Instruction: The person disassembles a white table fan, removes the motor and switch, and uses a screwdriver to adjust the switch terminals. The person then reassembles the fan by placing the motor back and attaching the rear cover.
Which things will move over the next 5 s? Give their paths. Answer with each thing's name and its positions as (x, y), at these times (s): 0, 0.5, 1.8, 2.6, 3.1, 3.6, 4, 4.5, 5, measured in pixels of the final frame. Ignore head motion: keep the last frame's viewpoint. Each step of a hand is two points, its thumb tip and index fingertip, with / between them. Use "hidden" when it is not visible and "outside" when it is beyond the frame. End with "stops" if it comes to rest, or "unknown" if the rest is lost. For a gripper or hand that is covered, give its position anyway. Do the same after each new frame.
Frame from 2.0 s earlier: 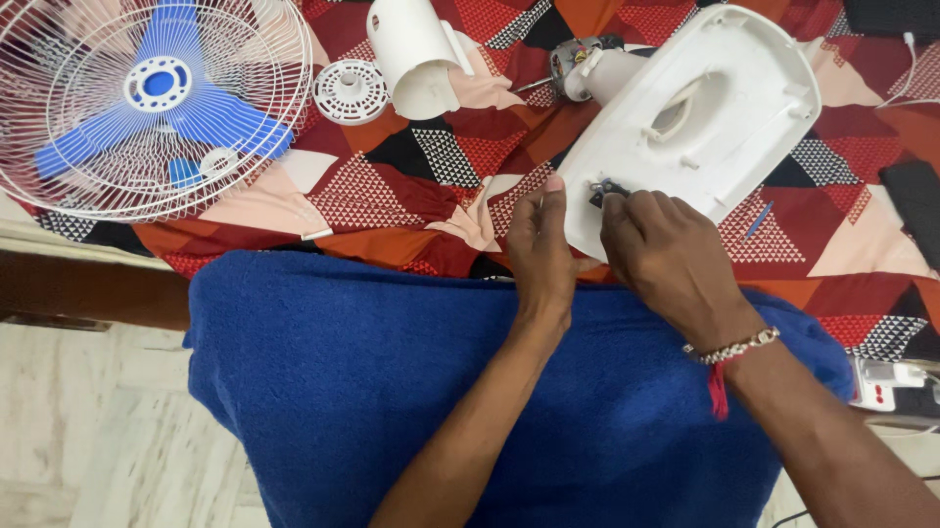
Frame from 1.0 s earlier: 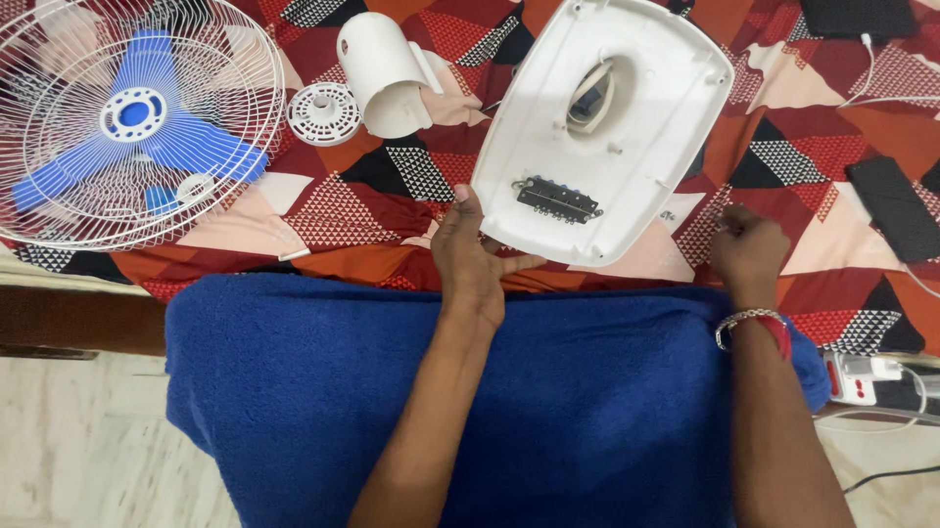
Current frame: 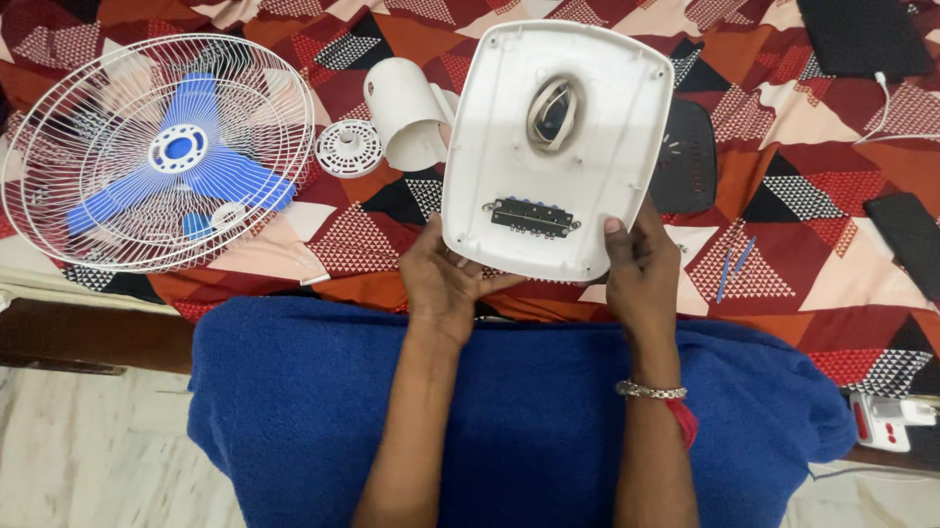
white fan base with motor: (555, 151) (523, 150) (565, 153) (566, 157) (566, 161) (482, 183) (474, 192) (469, 184) (567, 125)
black vented cover plate: (680, 155) (680, 155) (711, 124) (840, 154) (833, 121) (597, 166) (586, 168) (589, 164) (557, 252)
left hand: (430, 216)/(474, 211) (424, 208)/(449, 214) (451, 209)/(472, 213) (451, 210)/(471, 219) (451, 212)/(471, 223) (452, 211)/(476, 224) (455, 212)/(476, 219) (450, 211)/(470, 221) (447, 207)/(468, 218)
right hand: (609, 215)/(616, 185) (582, 221)/(597, 176) (755, 166)/(748, 163) (872, 281)/(880, 248) (807, 261)/(824, 287) (513, 269)/(516, 290) (494, 265)/(496, 259) (532, 243)/(533, 227) (614, 237)/(635, 225)

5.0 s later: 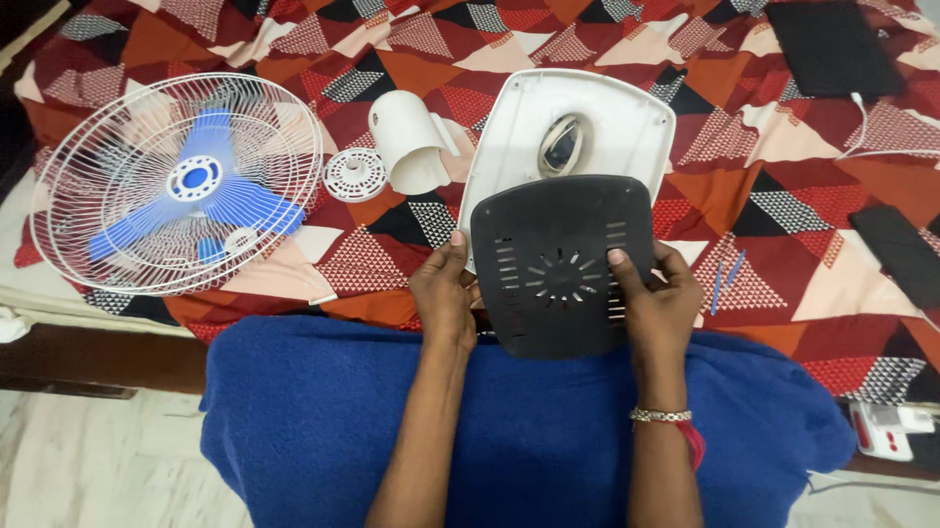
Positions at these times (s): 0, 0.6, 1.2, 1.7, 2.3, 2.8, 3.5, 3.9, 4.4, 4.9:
white fan base with motor: (567, 154) (523, 167) (495, 203) (473, 233) (584, 92) (592, 97) (593, 95) (594, 93) (594, 98) hidden
black vented cover plate: (562, 268) (630, 201) (578, 195) (584, 191) (580, 207) stops
left hand: (457, 232)/(477, 242) (456, 237)/(478, 242) (469, 259)/(479, 251) (455, 237)/(464, 220) (508, 217)/(465, 164) (511, 223)/(480, 171) (503, 205)/(482, 158) stops
right hand: (615, 255)/(635, 244) (708, 238)/(699, 227) (653, 214)/(670, 209) (665, 206)/(678, 195) (660, 229)/(661, 226) (661, 228)/(664, 230) (663, 227)/(661, 242) stops

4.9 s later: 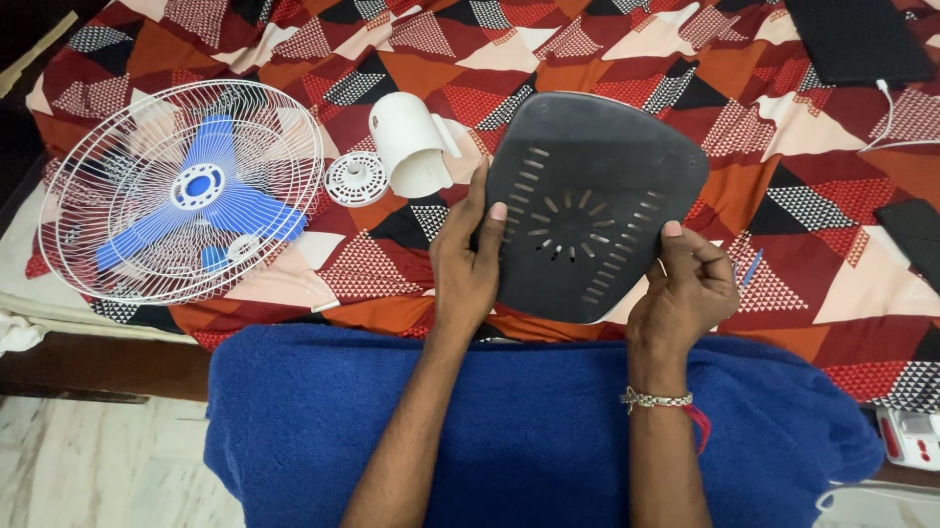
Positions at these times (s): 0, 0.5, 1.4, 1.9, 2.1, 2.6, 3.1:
right hand: (676, 233)/(677, 242) (676, 233)/(678, 257) (679, 225)/(673, 263) (675, 224)/(678, 241) (676, 225)/(675, 226) (681, 226)/(673, 254) (680, 225)/(676, 252)

